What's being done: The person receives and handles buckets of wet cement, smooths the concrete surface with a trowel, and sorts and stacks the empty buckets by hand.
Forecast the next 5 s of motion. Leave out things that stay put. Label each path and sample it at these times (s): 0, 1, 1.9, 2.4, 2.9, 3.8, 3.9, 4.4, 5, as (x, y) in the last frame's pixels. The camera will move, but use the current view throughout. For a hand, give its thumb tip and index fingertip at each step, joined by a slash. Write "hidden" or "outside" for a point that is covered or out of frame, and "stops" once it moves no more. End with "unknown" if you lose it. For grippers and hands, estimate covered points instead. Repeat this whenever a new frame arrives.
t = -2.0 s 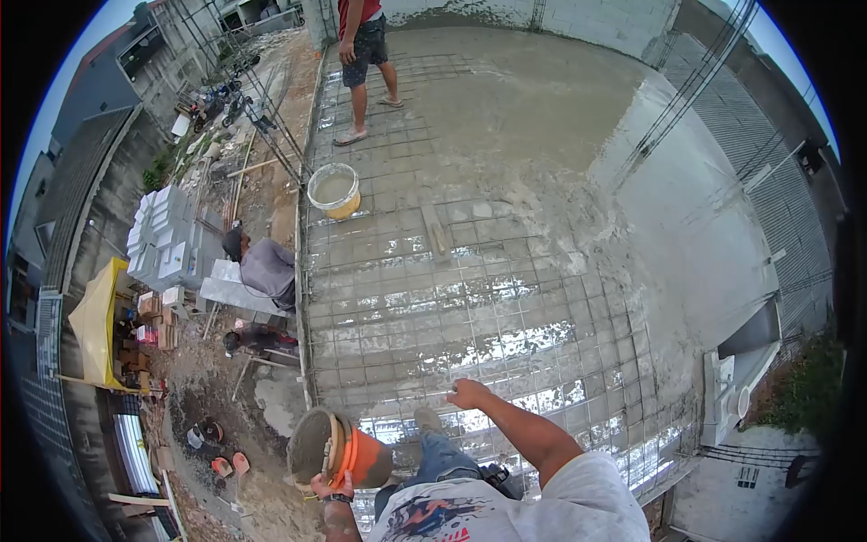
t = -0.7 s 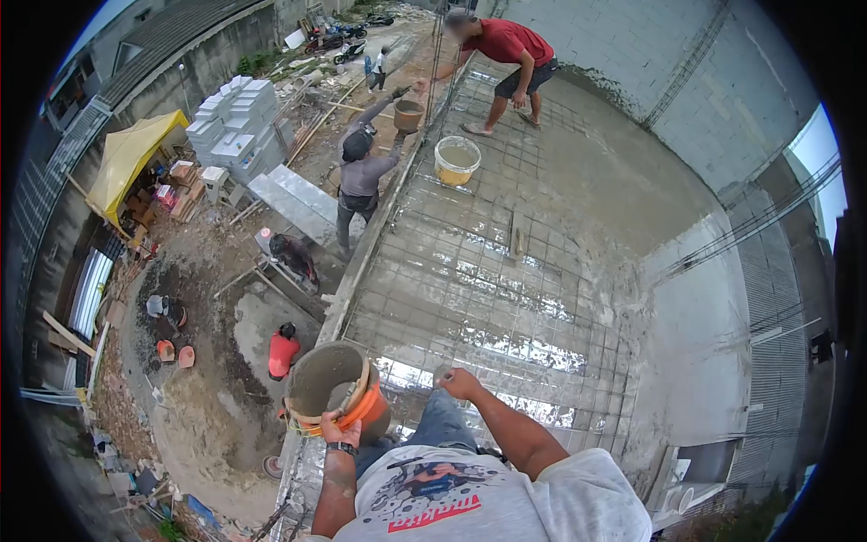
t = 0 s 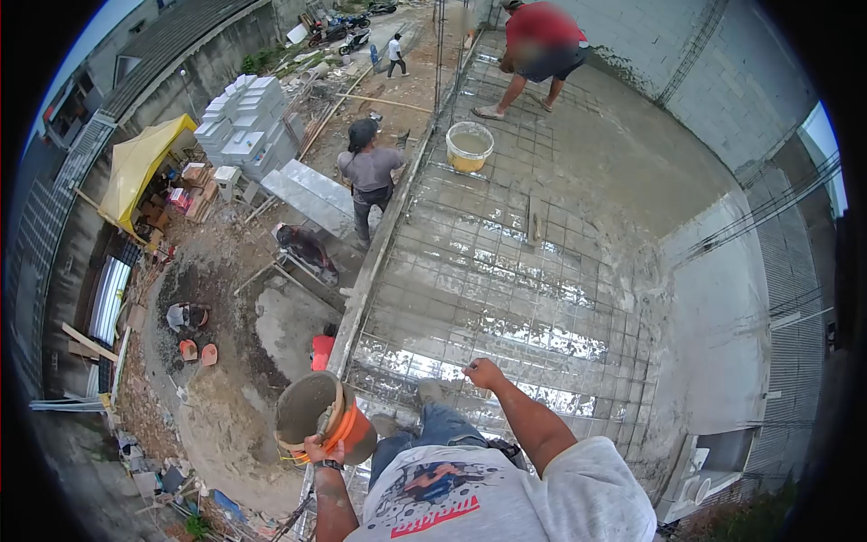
orange bucket with yellow handle: (325, 420) (370, 382) (290, 448) (246, 450) (135, 501) (291, 422) stops
left hand: (312, 434)/(317, 433) (360, 401)/(361, 400) (301, 450)/(309, 453) (240, 468)/(242, 475) (150, 513)/(158, 523) (243, 453)/(239, 454) (235, 423)/(233, 422) (399, 377)/(393, 376) (406, 324)/(397, 329)
right hand: (463, 370)/(472, 369) (496, 372)/(501, 377) (333, 408)/(357, 403) (284, 437)/(290, 442) (165, 494)/(173, 492) (344, 416)/(350, 409) (371, 418)/(375, 411) (571, 416)/(568, 422) (544, 394)/(542, 399)

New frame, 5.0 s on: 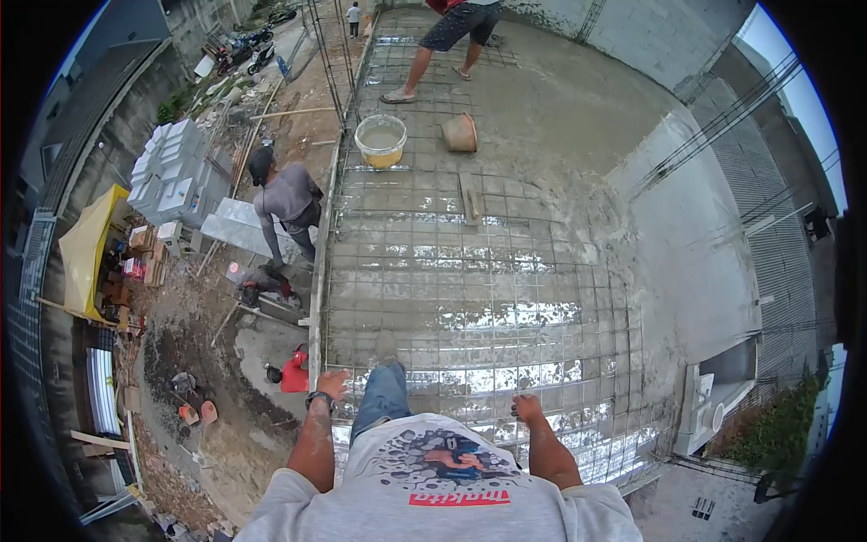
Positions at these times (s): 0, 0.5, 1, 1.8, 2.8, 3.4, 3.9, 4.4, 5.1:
long wooden trowel: (470, 198) (470, 198) (470, 198) (470, 198) (389, 290) (355, 353) (340, 382) stops
left hand: (346, 369)/(341, 375) (322, 299)/(321, 292) (383, 256)/(375, 264) (440, 271)/(437, 278) (379, 361)/(382, 369) (387, 357)/(392, 361) (389, 384)/(393, 387) (372, 354)/(377, 358) (424, 244)/(423, 251)
right hand: (512, 396)/(512, 400) (492, 288)/(491, 294) (506, 307)/(508, 316) (466, 211)/(473, 209) (382, 277)/(390, 284) (350, 344)/(352, 336) (359, 380)/(361, 374) (386, 301)/(391, 294) (464, 226)/(469, 231)

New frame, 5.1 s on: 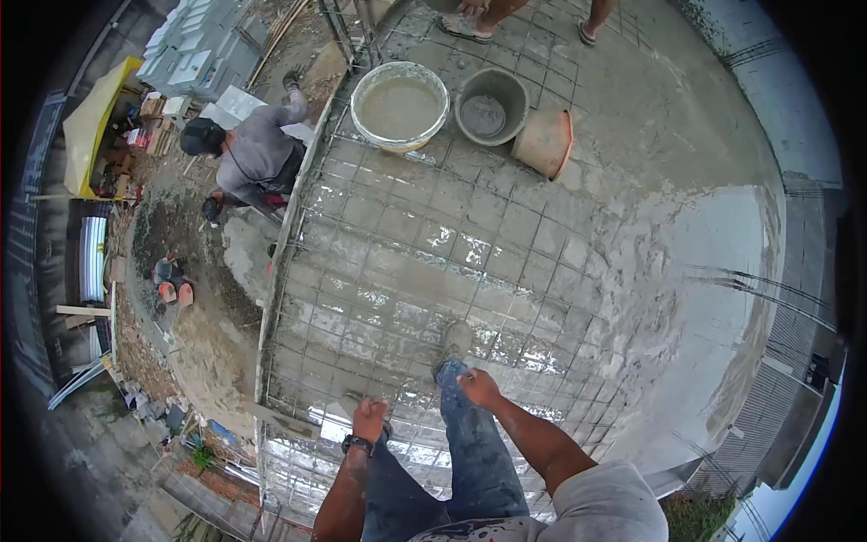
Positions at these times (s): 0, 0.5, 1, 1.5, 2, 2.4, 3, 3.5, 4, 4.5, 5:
cement-stained orange bucket: (545, 142) (545, 142) (545, 142) (545, 141) (598, 136) (547, 93) (523, 95) (577, 112) (575, 106) (531, 110) (528, 113)
cement-coated gray bucket: (490, 107) (490, 107) (490, 107) (490, 107) (511, 107) (508, 97) (524, 92) (565, 114) (559, 105) (521, 108) (517, 114)
gray bucket with orange rim patch: (451, 45) (451, 45) (451, 45) (451, 45) (451, 45) (451, 45) (451, 45) (479, 59) (514, 115) (509, 109) (505, 111)
left hand: (384, 404)/(381, 404) (465, 309)/(455, 307) (429, 147)/(417, 148) (483, 88)/(469, 68) (501, 95)/(485, 93) (508, 84)/(498, 97) (487, 72)/(468, 86) (488, 68)/(477, 68) (521, 130)/(509, 122) (521, 135)/(509, 134) (459, 143)/(445, 148)
right hand: (460, 377)/(466, 377) (555, 359)/(557, 367) (551, 205)/(555, 215) (568, 142)/(576, 142) (616, 135)/(618, 134) (559, 92)/(561, 89) (523, 99)/(528, 85) (582, 104)/(592, 106) (578, 96)/(591, 99) (504, 94)/(526, 93) (512, 109)/(531, 97)

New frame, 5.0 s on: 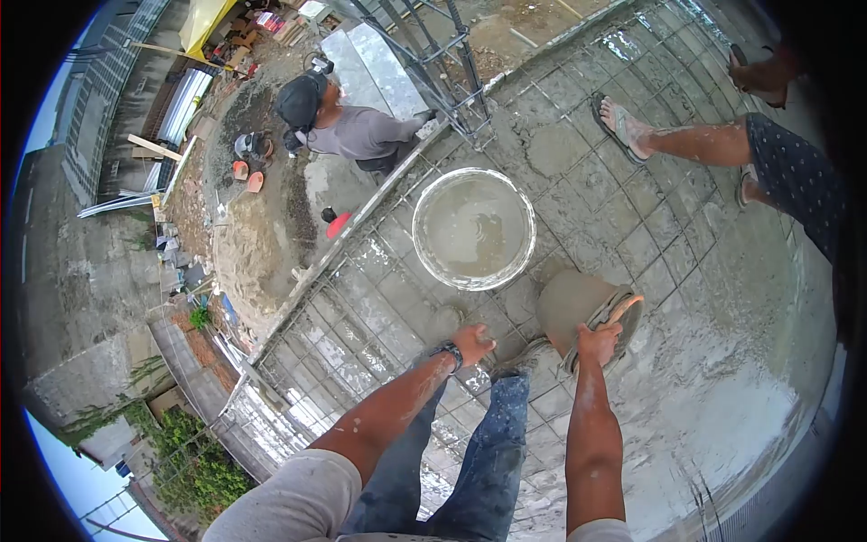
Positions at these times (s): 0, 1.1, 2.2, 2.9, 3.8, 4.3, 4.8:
cement-stained orange bucket: (603, 325) outside (307, 511) (184, 438) (143, 417) hidden hidden
cement-coated gray bucket: (591, 321) (482, 534) (307, 506) (188, 440) (143, 417) hidden hidden
gray bucket with orange rim patch: (578, 314) (470, 532) (308, 502) (193, 442) (143, 417) hidden hidden
left hand: (494, 343)/(484, 327) (280, 459)/(280, 448) (246, 514)/(251, 511) (234, 504)/(239, 503) (217, 505)/(224, 505) (214, 494)/(220, 493) (206, 487)/(210, 484)
right hand: (581, 328)/(612, 328) outside (301, 529)/(320, 535) (183, 451)/(175, 444) (179, 455)/(179, 449) (179, 432)/(181, 424) (189, 451)/(192, 446)

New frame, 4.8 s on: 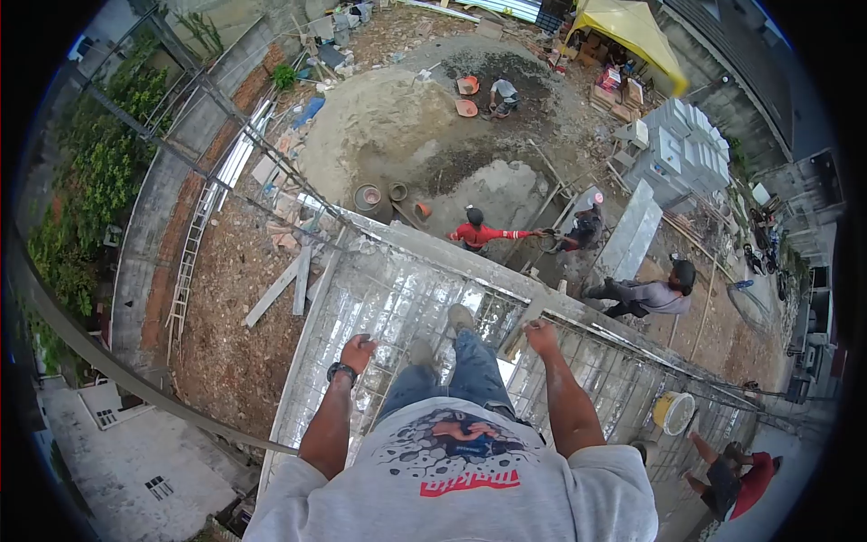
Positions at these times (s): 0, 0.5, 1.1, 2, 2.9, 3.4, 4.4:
left hand: (375, 342)/(368, 337) (394, 363)/(386, 356) (537, 412)/(531, 403) (606, 436)/(603, 428) (666, 460)/(666, 450) (657, 480)/(666, 466) (654, 458)/(654, 456)
right hand: (523, 326)/(529, 326) (536, 430)/(539, 431) (548, 522)/(542, 523) (548, 536)/(542, 536) (630, 520)/(626, 520) (662, 487)/(658, 488) (681, 467)/(680, 470)

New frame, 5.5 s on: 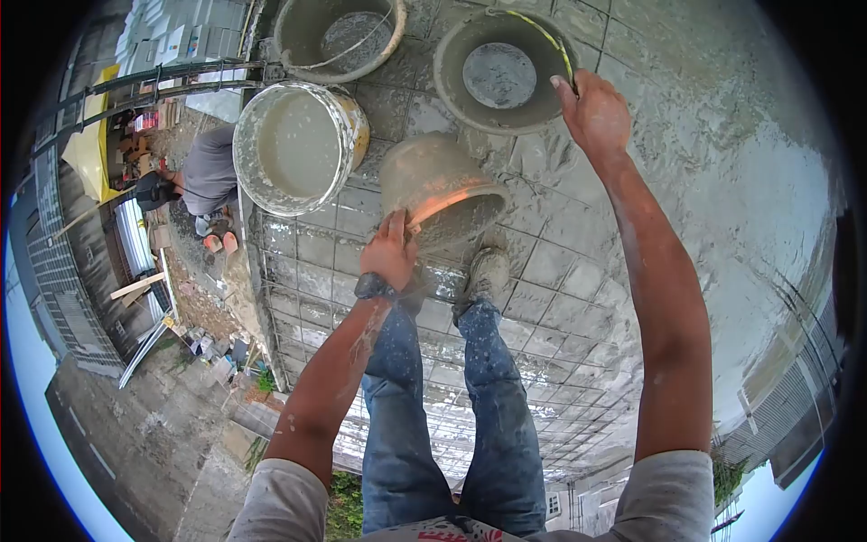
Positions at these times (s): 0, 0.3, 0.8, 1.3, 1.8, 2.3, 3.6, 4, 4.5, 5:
cement-stained orange bucket: (440, 194) (431, 211) (431, 216) (444, 214) (445, 209) (437, 211) (424, 212) (425, 214) (351, 379) (334, 485)
orange bucket with yellow handle: (504, 72) (509, 69) (496, 82) (479, 140) (431, 203) (374, 198) (348, 233) (367, 246) (301, 438) (310, 537)
cement-coated gray bucket: (339, 33) (339, 33) (339, 33) (339, 33) (339, 33) (339, 33) (339, 33) (403, 37) (524, 236) (262, 474)
left hand: (413, 245)/(401, 209) (391, 234)/(381, 226) (398, 254)/(386, 238) (411, 248)/(401, 232) (393, 240)/(400, 233) (363, 225)/(392, 233) (361, 243)/(349, 238) (377, 272)/(364, 268) (323, 428)/(319, 429) (318, 534)/(326, 524)
right hand: (565, 86)/(578, 93) (598, 135)/(613, 110) (529, 123)/(523, 112) (542, 148)/(568, 139) (399, 238)/(419, 225) (365, 235)/(380, 229) (354, 60)/(335, 40) (389, 61)/(395, 40) (477, 343)/(506, 297) outside

